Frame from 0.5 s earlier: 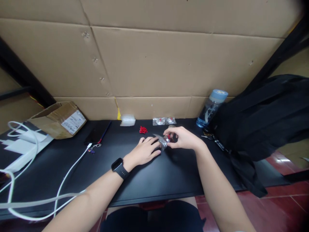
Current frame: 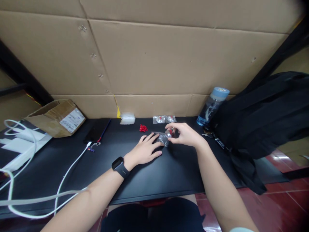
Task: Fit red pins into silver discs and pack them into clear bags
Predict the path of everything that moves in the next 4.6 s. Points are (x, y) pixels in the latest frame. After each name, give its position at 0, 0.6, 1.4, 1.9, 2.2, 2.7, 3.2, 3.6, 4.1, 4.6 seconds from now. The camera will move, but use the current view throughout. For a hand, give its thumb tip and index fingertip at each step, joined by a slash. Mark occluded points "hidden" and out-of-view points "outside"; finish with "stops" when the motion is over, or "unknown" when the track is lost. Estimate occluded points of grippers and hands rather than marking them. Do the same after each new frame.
silver disc with red pin: (171, 132) (169, 137) (164, 137) (162, 139) (162, 138) (159, 134) stops
small clear plastic bag: (163, 139) (159, 133) (157, 133) (157, 133) (157, 133) (159, 136) (159, 137) (160, 138) (157, 134) (157, 135)
left hand: (161, 152)/(164, 145) (163, 155)/(165, 145) (162, 156)/(165, 147) (161, 156)/(165, 148) (161, 156)/(165, 148) (162, 157)/(166, 148) (159, 153)/(161, 145) (155, 142)/(156, 139) (153, 136)/(149, 140) (152, 138)/(154, 134)
right hand: (170, 139)/(166, 131) (167, 145)/(166, 140) (163, 142)/(164, 137) (167, 142)/(166, 138) (165, 143)/(165, 138) (162, 135)/(164, 132) (162, 140)/(161, 133) (165, 139)/(164, 137) (163, 133)/(164, 132) (160, 138)/(156, 132)

